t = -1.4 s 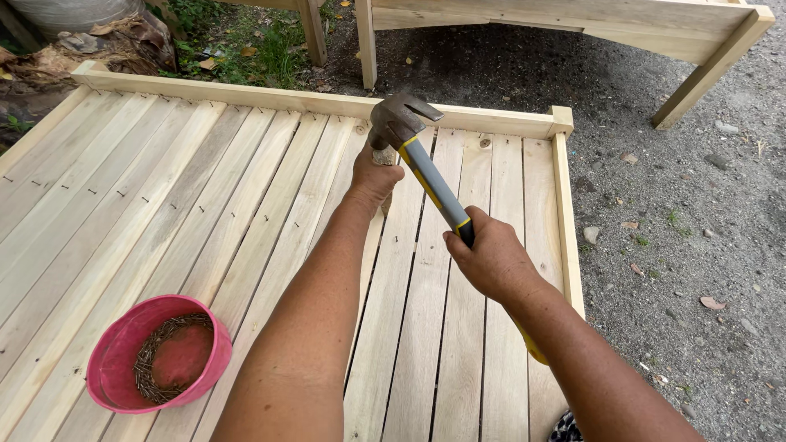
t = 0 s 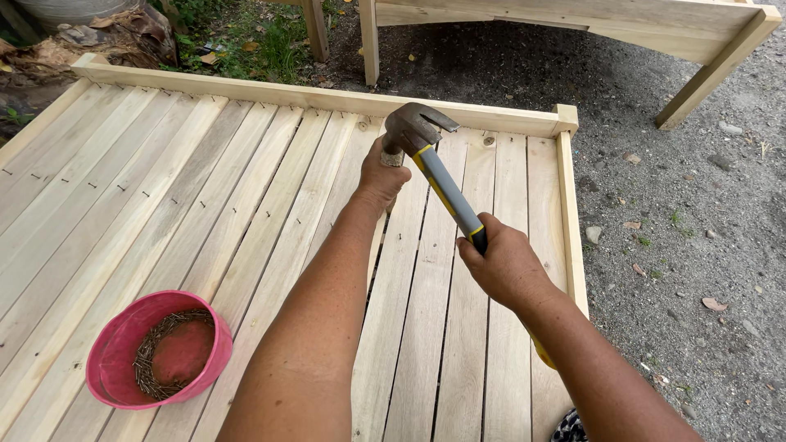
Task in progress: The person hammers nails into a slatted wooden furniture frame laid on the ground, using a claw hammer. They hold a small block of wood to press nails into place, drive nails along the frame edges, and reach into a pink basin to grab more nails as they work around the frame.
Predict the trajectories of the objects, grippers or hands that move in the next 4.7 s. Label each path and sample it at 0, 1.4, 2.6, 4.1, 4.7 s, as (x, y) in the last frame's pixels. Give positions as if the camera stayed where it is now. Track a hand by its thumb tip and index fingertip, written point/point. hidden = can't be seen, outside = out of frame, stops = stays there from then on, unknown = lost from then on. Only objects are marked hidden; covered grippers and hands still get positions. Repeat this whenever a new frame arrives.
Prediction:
claw hammer with grey and yellow handle: (465, 219) (482, 187) (474, 233) (453, 295) (457, 291)
left hand: (403, 175)/(398, 139) (401, 180)/(386, 136) (405, 176)/(395, 136) (401, 165)/(391, 133) (396, 192)/(381, 147)
right hand: (460, 244)/(471, 247) (458, 219)/(475, 223) (460, 256)/(473, 264) (448, 313)/(462, 319) (452, 305)/(464, 314)

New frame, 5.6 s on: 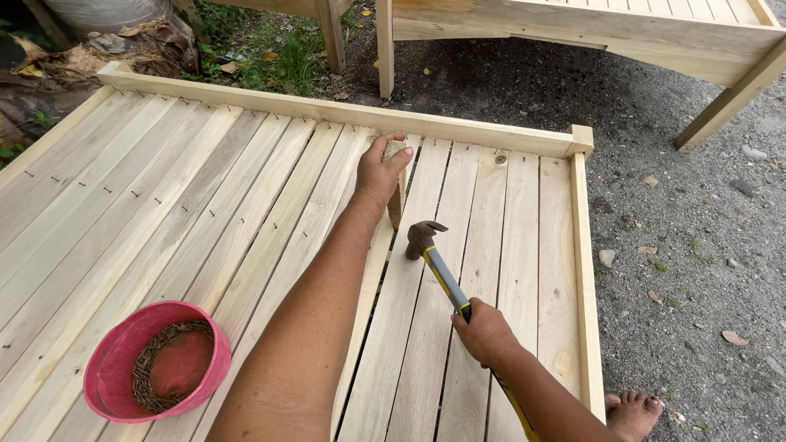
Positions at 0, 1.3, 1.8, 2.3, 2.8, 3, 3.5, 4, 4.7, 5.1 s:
claw hammer with grey and yellow handle: (459, 302) (464, 303) (463, 307) (466, 313) (460, 310) (458, 256) (462, 288) (455, 294) (461, 307) (463, 307)
pointed wooden block: (395, 187) (396, 215) (388, 237) (393, 238) (404, 176) (386, 174) (403, 174) (397, 170) (370, 167) (368, 175)
left hand: (412, 149)/(406, 137) (402, 196)/(397, 192) (396, 266)/(376, 225) (392, 280)/(378, 244) (396, 154)/(379, 135) (369, 144)/(351, 131) (404, 148)/(391, 134) (396, 150)/(385, 131) (366, 151)/(352, 125) (362, 154)/(350, 132)
right hand: (455, 319)/(466, 326) (450, 309)/(466, 320) (445, 315)/(461, 329) (449, 323)/(463, 339) (445, 317)/(461, 325) (442, 274)/(455, 285) (447, 295)/(460, 307) (443, 304)/(457, 319) (450, 318)/(466, 329) (453, 320)/(468, 330)

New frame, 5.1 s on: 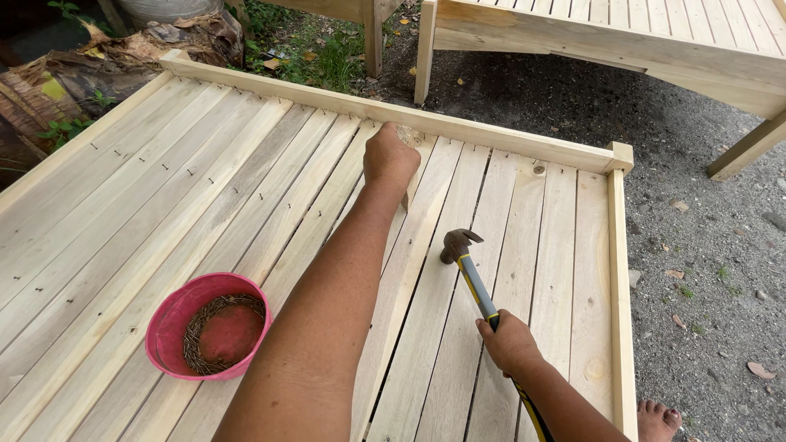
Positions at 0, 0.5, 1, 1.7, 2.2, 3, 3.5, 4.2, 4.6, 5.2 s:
claw hammer with grey and yellow handle: (489, 311) (486, 300) (459, 292) (472, 253) (465, 278) (459, 295) (428, 283) (429, 266) (430, 271) (428, 260)
pointed wooden block: (409, 174) (417, 158) (418, 156) (406, 165) (419, 166) (408, 169) (407, 167) (406, 161) stops
left hand: (405, 154)/(395, 132) (416, 153)/(403, 132) (417, 147)/(405, 129) (407, 137)/(396, 124) (425, 140)/(417, 127) (405, 143)/(402, 125) (405, 143)/(400, 122) (408, 142)/(398, 122) stops
right hand: (478, 322)/(491, 334) (472, 310)/(487, 325) (447, 302)/(461, 317) (458, 271)/(470, 286) (455, 291)/(467, 308) (449, 305)/(465, 316) (417, 292)/(432, 305) (422, 282)/(435, 294) (420, 284)/(436, 297) (418, 277)/(433, 289)

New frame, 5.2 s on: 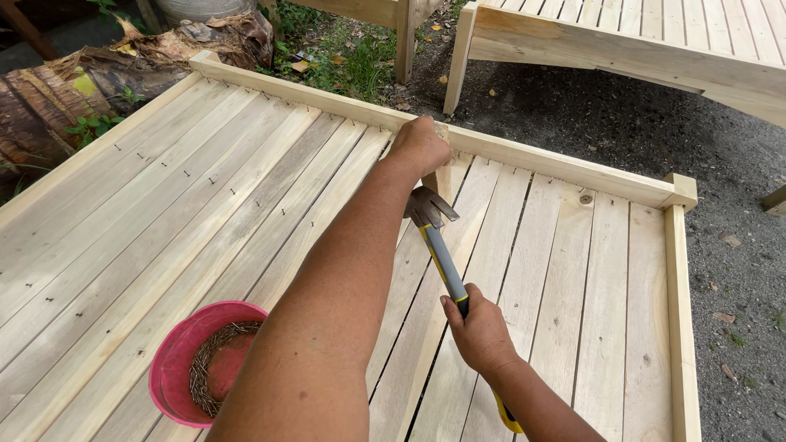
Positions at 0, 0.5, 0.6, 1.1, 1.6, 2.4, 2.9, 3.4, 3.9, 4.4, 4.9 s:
claw hammer with grey and yellow handle: (456, 289) (450, 293) (450, 314) (511, 344) (536, 350) (588, 361) (595, 360) (629, 368) (617, 371) stops
pointed wooden block: (438, 176) (438, 182) (437, 185) (435, 196) (437, 195) (564, 208) (575, 209) (581, 206) (596, 188) (601, 201) (602, 198)
left hand: (441, 160)/(430, 134) (442, 162)/(432, 139) (441, 162)/(433, 141) (444, 192)/(433, 158) (438, 191)/(453, 161) (566, 227)/(568, 196) (571, 209)/(567, 181) (591, 206)/(568, 182) (611, 202)/(610, 148) (607, 214)/(618, 170) (610, 207)/(618, 162)
right hand: (444, 306)/(459, 320) (442, 311)/(456, 319) (439, 321)/(456, 328) (497, 349)/(506, 370) (522, 356)/(534, 374) (572, 364)/(573, 385) (579, 361)/(581, 383) (611, 370)/(611, 394) (599, 375)/(604, 397) (595, 379)/(604, 400) (593, 373)/(600, 395)

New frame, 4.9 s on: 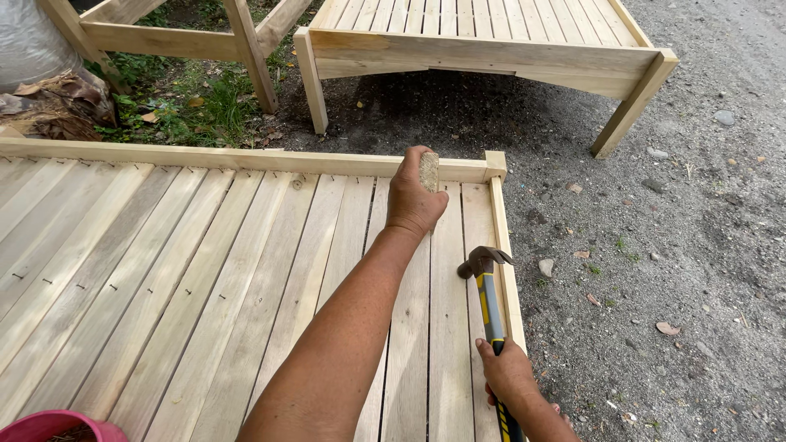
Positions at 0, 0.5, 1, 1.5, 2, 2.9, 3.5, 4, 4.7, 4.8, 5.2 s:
claw hammer with grey and yellow handle: (494, 333) (491, 329) (493, 328) (493, 295) (494, 245) (508, 227) (513, 241) (514, 245) (527, 250) (535, 241) (499, 226)
pointed wooden block: (430, 188) (419, 193) (430, 193) (423, 200) (426, 203) (428, 198) (430, 201) (430, 203) (424, 202) (423, 200) (417, 208)
left hand: (440, 194)/(431, 154) (431, 194)/(419, 153) (439, 188)/(425, 147) (451, 211)/(425, 160) (448, 198)/(428, 157) (443, 205)/(423, 164) (444, 209)/(426, 169) (440, 211)/(422, 172) (427, 217)/(406, 176) (426, 215)/(403, 172) (418, 209)/(400, 176)
right hand: (478, 342)/(490, 360) (476, 337)/(489, 353) (476, 338)/(490, 354) (476, 311)/(490, 324) (477, 266)/(498, 275) (486, 255)/(509, 263) (491, 268)/(509, 276) (502, 272)/(518, 275) (508, 272)/(517, 273) (515, 263)/(526, 262) (489, 250)/(500, 248)

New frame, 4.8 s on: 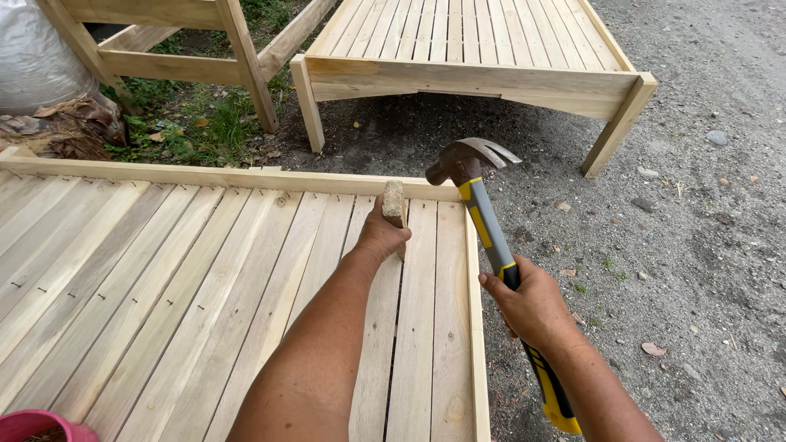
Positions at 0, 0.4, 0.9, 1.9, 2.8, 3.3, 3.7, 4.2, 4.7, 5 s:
claw hammer with grey and yellow handle: (500, 258) (464, 243) (466, 227) (479, 196) (477, 221) (421, 217) (309, 249) (188, 329) (207, 328) (226, 320)
pointed wooden block: (395, 217) (389, 224) (382, 236) (400, 211) (401, 214) (409, 211) stops
pink basin of nails: (42, 431) (42, 431) (42, 431) (42, 431) (42, 431) (42, 431) (42, 431) (42, 431) outside (71, 391)
left hand: (407, 232)/(385, 190) (398, 226)/(383, 194) (391, 249)/(374, 228) (412, 232)/(399, 194) (417, 234)/(403, 190) (404, 243)/(385, 190) (293, 279)/(274, 240) (148, 348)/(117, 327) (183, 363)/(165, 354) (180, 328)/(178, 330)
right hand: (479, 279)/(493, 278) (453, 266)/(467, 264) (467, 251)/(484, 251) (460, 217)/(483, 232) (457, 241)/(481, 254) (402, 236)/(428, 243) (294, 274)/(328, 269) (172, 369)/(223, 345) (197, 365)/(241, 341) (213, 356)/(257, 335)

